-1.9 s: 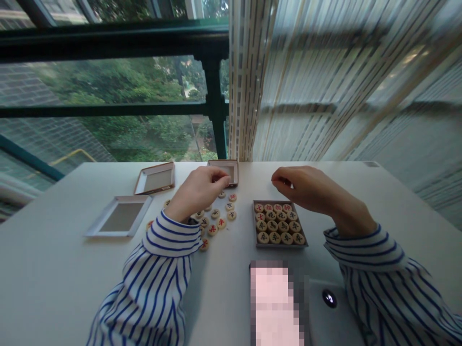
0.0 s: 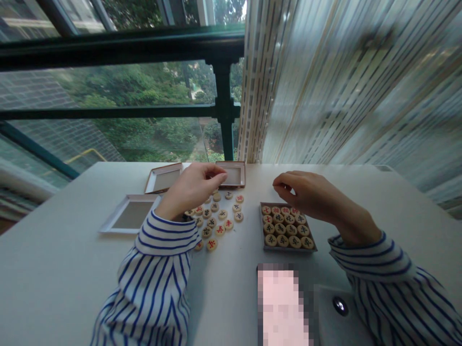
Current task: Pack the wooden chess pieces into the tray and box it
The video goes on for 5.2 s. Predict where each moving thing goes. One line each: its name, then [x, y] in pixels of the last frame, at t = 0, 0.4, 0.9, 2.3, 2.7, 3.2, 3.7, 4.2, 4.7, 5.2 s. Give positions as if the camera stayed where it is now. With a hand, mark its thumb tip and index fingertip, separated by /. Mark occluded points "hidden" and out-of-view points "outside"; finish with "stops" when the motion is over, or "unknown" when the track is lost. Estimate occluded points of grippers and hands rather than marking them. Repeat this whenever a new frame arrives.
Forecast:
round wooden chess piece with black character: [228, 195] [228, 195] [228, 195] [229, 193] [231, 188] [238, 182] [248, 180] [261, 185] [265, 187] [265, 191]
left hand: [228, 176]/[226, 179] [224, 178]/[224, 181] [225, 186]/[225, 186] [230, 194]/[231, 191] [231, 190]/[233, 185] [241, 184]/[243, 177] [250, 185]/[253, 173] [262, 191]/[264, 176] [268, 194]/[268, 179] [269, 194]/[266, 191]
right hand: [280, 186]/[277, 191] [277, 191]/[275, 194] [267, 193]/[264, 195] [265, 195]/[262, 195] [266, 194]/[263, 194] [270, 191]/[264, 190] [272, 187]/[267, 187] [270, 186]/[267, 193] [269, 187]/[271, 197] [271, 191]/[269, 199]

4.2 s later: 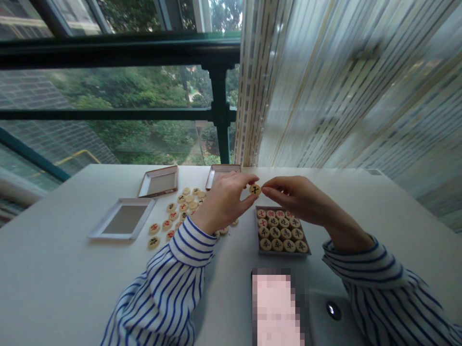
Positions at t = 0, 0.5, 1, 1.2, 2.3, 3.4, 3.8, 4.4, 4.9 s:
round wooden chess piece with black character: [256, 189] [259, 191] [259, 194] [259, 192] [260, 192] [259, 188] [260, 190] [260, 192] [261, 198]
left hand: [257, 195]/[259, 180] [262, 198]/[263, 183] [263, 198]/[261, 194] [261, 194]/[256, 193] [259, 186]/[257, 191] [258, 185]/[258, 189] [257, 186]/[257, 192] [257, 189]/[257, 192] [256, 193]/[254, 193]
right hand: [264, 189]/[262, 196] [264, 191]/[265, 201] [265, 195]/[264, 203] [266, 192]/[263, 201] [265, 192]/[266, 202] [261, 195]/[257, 186] [265, 194]/[257, 189] [262, 199]/[256, 192] [265, 203]/[260, 198]

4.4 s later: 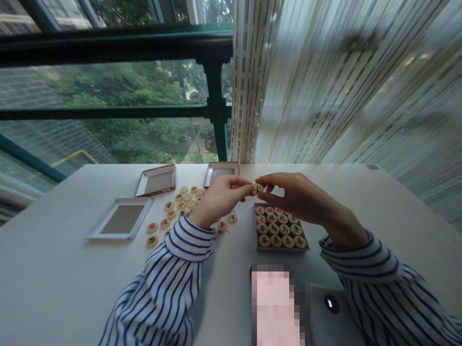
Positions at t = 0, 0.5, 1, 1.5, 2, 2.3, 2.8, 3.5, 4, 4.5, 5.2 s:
round wooden chess piece with black character: [258, 188] [259, 195] [261, 210] [262, 213] [263, 213] [263, 214] [263, 216] stops
left hand: [255, 186]/[255, 189] [254, 190]/[252, 190] [251, 194]/[248, 193] [254, 198]/[249, 200] [254, 198]/[249, 201] [254, 199]/[249, 200] [254, 199]/[248, 202] [253, 198]/[247, 201] [249, 193]/[243, 196] [227, 175]/[227, 178] [225, 175]/[225, 177]
right hand: [259, 196]/[254, 188] [263, 200]/[258, 195] [269, 213]/[266, 214] [266, 215]/[267, 216] [266, 217]/[267, 218] [266, 217]/[269, 219] [269, 216]/[270, 220] [269, 216]/[270, 220] [267, 212]/[270, 214] [269, 185]/[270, 190] [264, 186]/[264, 190]

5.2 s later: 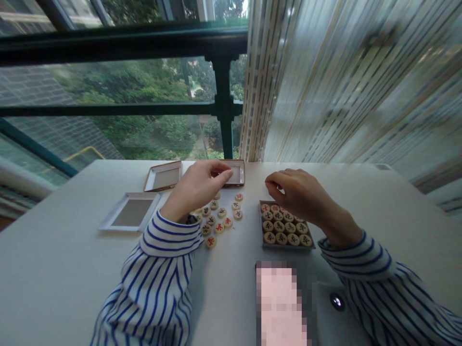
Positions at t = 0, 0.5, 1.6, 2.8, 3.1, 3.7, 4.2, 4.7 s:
round wooden chess piece with black character: [217, 195] [217, 195] [217, 195] [208, 196] [210, 191] [221, 187] [243, 188] [257, 188]
left hand: [233, 172]/[232, 174] [221, 167]/[221, 168] [184, 187]/[190, 179] [187, 190]/[192, 183] [184, 188]/[190, 181] [190, 180]/[195, 175] [210, 182]/[216, 178] [215, 182]/[220, 177]
right hand: [271, 184]/[271, 188] [266, 189]/[264, 191] [222, 191]/[222, 192] [208, 197]/[209, 197] [209, 194]/[209, 192] [218, 191]/[215, 186] [241, 194]/[237, 185] [255, 196]/[252, 185]

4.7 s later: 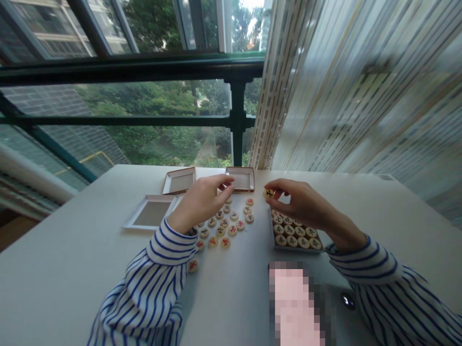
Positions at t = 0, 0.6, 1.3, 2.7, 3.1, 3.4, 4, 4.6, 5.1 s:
round wooden chess piece with black character: [269, 193] [277, 192] [272, 197] [275, 196] [276, 197] [275, 198] [276, 193] [277, 198] [279, 205]
left hand: [234, 186]/[236, 182] [256, 181]/[256, 182] [271, 197]/[270, 196] [274, 197]/[268, 199] [276, 197]/[271, 200] [276, 198]/[273, 200] [275, 193]/[272, 194] [276, 195]/[271, 196] [269, 198]/[265, 193]
right hand: [268, 200]/[264, 190] [276, 199]/[272, 188] [270, 205]/[268, 197] [276, 202]/[275, 198] [281, 203]/[275, 199] [282, 203]/[275, 201] [279, 200]/[274, 192] [280, 204]/[273, 199] [280, 209]/[277, 207]

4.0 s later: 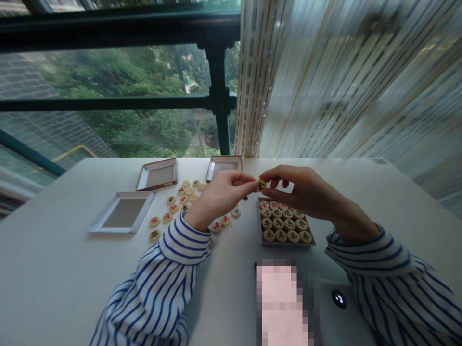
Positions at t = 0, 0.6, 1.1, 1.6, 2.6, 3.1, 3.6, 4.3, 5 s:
round wooden chess piece with black character: [262, 185] [263, 190] [267, 196] [267, 201] [267, 201] stops
left hand: [261, 183]/[259, 185] [262, 186]/[258, 187] [255, 189]/[252, 183] [254, 193]/[250, 187] [253, 194]/[250, 189] [253, 194]/[249, 189] [253, 194]/[249, 189] [253, 195]/[249, 190] [245, 186]/[243, 184]
right hand: [266, 191]/[260, 183] [267, 196]/[260, 191] [269, 201]/[265, 198] [270, 203]/[268, 202] [270, 204]/[267, 203] [272, 202]/[268, 204] [272, 203]/[269, 206] [272, 203]/[267, 205] [278, 205]/[278, 207]

